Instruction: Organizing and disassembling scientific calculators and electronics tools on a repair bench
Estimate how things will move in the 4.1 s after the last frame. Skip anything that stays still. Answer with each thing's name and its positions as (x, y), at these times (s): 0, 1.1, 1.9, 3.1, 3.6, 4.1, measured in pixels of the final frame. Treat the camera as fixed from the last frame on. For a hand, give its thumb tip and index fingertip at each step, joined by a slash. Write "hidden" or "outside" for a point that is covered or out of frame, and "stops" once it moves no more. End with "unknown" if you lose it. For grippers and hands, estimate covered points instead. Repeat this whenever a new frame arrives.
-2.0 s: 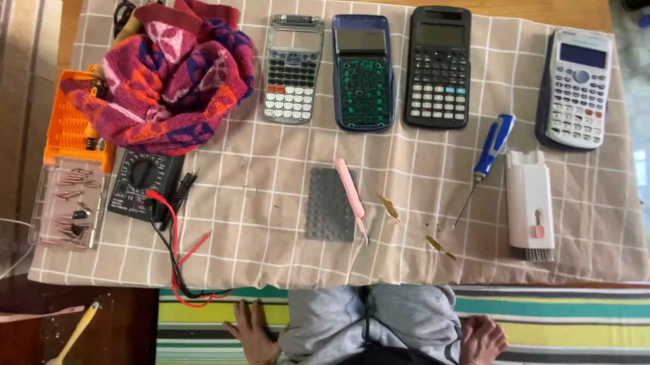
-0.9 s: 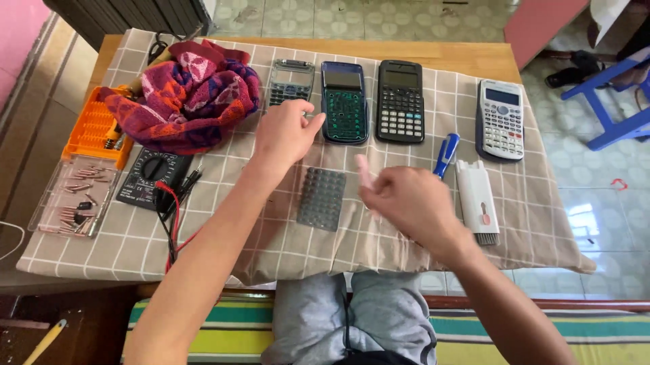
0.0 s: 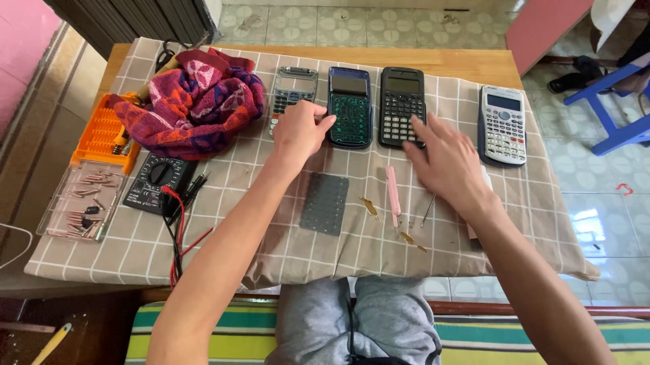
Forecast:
blue calculator body with circuit board: (349, 106) (348, 104) (357, 76) (355, 97) (354, 103) (350, 106)
left hand: (333, 121)/(324, 113) (333, 108)/(324, 103) (339, 84)/(333, 79) (338, 119)/(330, 104) (334, 127)/(330, 114) (334, 130)/(328, 115)
right hand: (404, 147)/(410, 120) (378, 125)/(374, 94) (383, 76)/(381, 81) (378, 99)/(376, 102) (379, 101)/(373, 102) (376, 111)/(368, 117)

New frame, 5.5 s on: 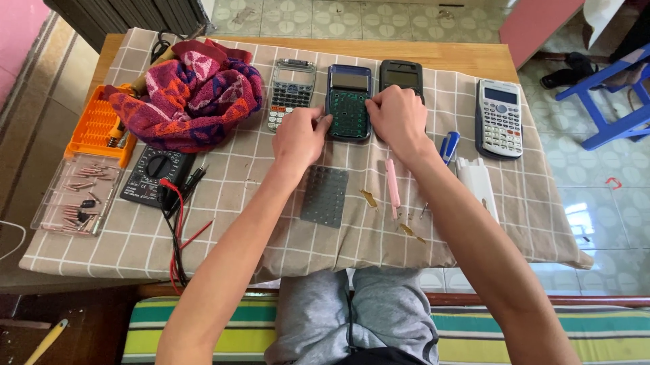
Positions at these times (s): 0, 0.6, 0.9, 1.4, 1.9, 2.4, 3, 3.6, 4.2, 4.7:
gray rubber keypad membrane: (324, 197) (324, 197) (323, 196) (324, 198) (329, 200) (346, 160) (345, 165) (346, 162) (350, 108) (349, 106)
left hand: (331, 119)/(328, 116) (331, 197)/(318, 166) (334, 236)/(317, 167) (314, 182)/(311, 170) (325, 181)/(325, 172) (338, 143)/(334, 131) (331, 155)/(330, 144) (335, 151)/(334, 142) (337, 88)/(335, 83) (341, 92)/(329, 104)
right hand: (372, 105)/(367, 110) (375, 107)/(371, 108) (383, 141)/(380, 133) (340, 186)/(345, 174) (351, 187)/(352, 173) (364, 145)/(362, 132) (361, 149)/(361, 139) (364, 148)/(362, 135) (366, 87)/(367, 79) (381, 86)/(379, 85)

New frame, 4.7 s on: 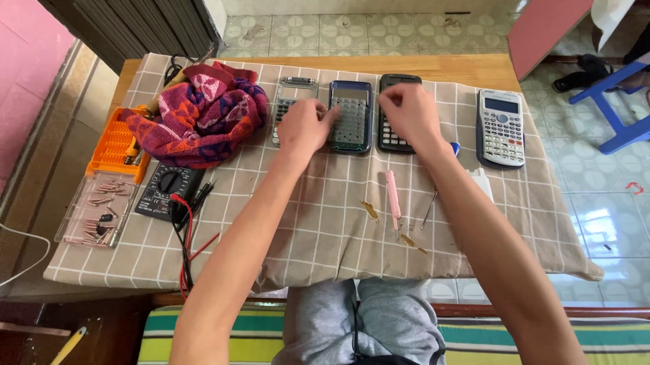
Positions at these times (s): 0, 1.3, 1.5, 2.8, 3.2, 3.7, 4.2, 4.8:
blue calculator body with circuit board: (349, 117) (326, 88) (293, 108) (268, 208) (272, 208) (283, 209) stops
gray rubber keypad membrane: (348, 121) (323, 95) (290, 117) (263, 217) (268, 216) (276, 217) (279, 218) (281, 216)
left hand: (339, 108)/(328, 120) (301, 99)/(294, 86) (274, 120)/(268, 101) (243, 218)/(245, 198) (250, 218)/(249, 198) (258, 217)/(256, 196) (266, 218)/(257, 201) (312, 240)/(255, 189)
right hand: (378, 101)/(377, 100) (356, 141)/(362, 93) (395, 135)/(395, 105) (477, 146)/(522, 125) (481, 150)/(522, 133) (486, 151)/(518, 133) (538, 147)/(533, 141) (484, 156)/(522, 139)

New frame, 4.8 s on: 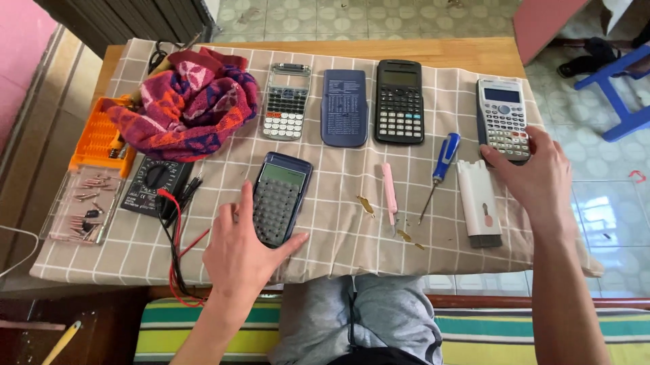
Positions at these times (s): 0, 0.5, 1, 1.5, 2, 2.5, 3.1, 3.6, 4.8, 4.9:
blue calculator body with circuit board: (277, 201) (284, 198) (286, 196) (285, 197) (285, 197) (286, 197) (285, 197) (289, 192) (305, 207) (310, 212)
gray rubber keypad membrane: (273, 211) (279, 208) (282, 207) (281, 207) (282, 207) (282, 207) (283, 207) (288, 202) (301, 227) (307, 236)
left hand: (305, 235)/(245, 182) (300, 226)/(246, 182) (314, 231)/(261, 188) (309, 231)/(277, 201) (300, 228)/(273, 211) (300, 227)/(272, 216) (303, 226)/(269, 205) (305, 218)/(267, 176) (319, 234)/(267, 189) (306, 230)/(263, 189)
right hand: (486, 147)/(527, 129) (483, 150)/(519, 132) (489, 145)/(522, 132) (489, 145)/(518, 133) (487, 146)/(519, 132) (486, 149)/(517, 133) (485, 150)/(519, 133) (483, 160)/(536, 129) (333, 206)/(330, 205) (340, 206)/(336, 206)

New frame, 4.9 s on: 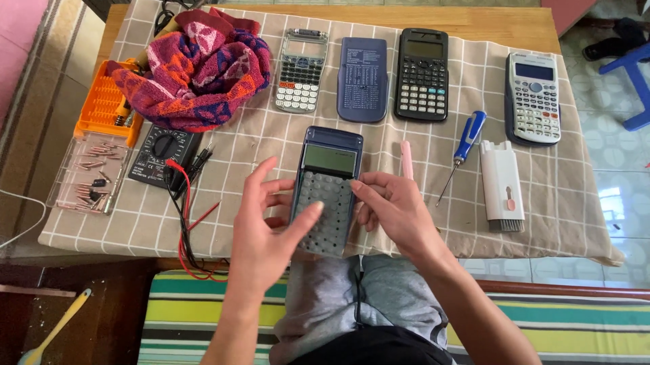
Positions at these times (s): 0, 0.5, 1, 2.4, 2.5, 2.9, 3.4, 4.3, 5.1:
blue calculator body with circuit board: (326, 190) (346, 198) (351, 198) (350, 197) (350, 195) (344, 188) (343, 183) (366, 3) (364, 75)
gray rubber keypad membrane: (322, 215) (350, 225) (354, 227) (375, 191) (370, 187) (344, 203) (345, 204) (361, 27) (365, 92)
left hand: (323, 208)/(276, 163) (328, 226)/(330, 199) (335, 228)/(335, 200) (328, 216)/(331, 194) (328, 215)/(331, 193) (320, 206)/(327, 181) (314, 199)/(315, 176) outside/(346, 25) (351, 77)/(338, 90)
right hand: (357, 184)/(352, 185) (380, 187)/(373, 184) (378, 204)/(379, 185) (389, 198)/(390, 183) (375, 206)/(382, 187) (349, 236)/(350, 213) (384, 191)/(389, 164) outside/(391, 8) (384, 70)/(392, 63)

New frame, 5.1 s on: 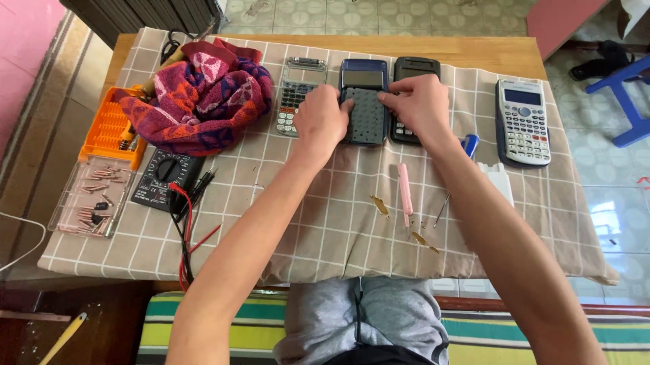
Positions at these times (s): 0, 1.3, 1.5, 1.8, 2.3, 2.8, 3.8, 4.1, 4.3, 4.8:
blue calculator body with circuit board: (363, 100) (362, 103) (362, 103) (362, 103) (362, 103) (362, 103) (337, 83) (339, 80) stops
gray rubber keypad membrane: (364, 117) (361, 116) (361, 116) (361, 116) (361, 116) (361, 116) (337, 96) (339, 92) stops
silver calculator faceplate with keys: (299, 95) (306, 95) (307, 97) (308, 101) (293, 136) (305, 211) (325, 210) stops
white cleaning brush: (498, 189) (498, 189) (498, 189) (498, 189) (507, 205) stops
left hand: (350, 103)/(337, 115) (326, 104)/(288, 90) (324, 103)/(289, 82) (320, 109)/(282, 75) (308, 140)/(259, 111) (323, 223)/(280, 206) (348, 222)/(302, 177) (354, 218)/(309, 171) (358, 217)/(308, 169) (316, 54)/(310, 91)
right hand: (381, 96)/(389, 90) (527, 247)/(528, 238) (531, 253)/(530, 245) (514, 249)/(520, 234) (493, 233)/(523, 209) (432, 197)/(459, 156) (339, 128)/(353, 76) (340, 126)/(353, 86) (341, 126)/(354, 87) (346, 124)/(366, 63)

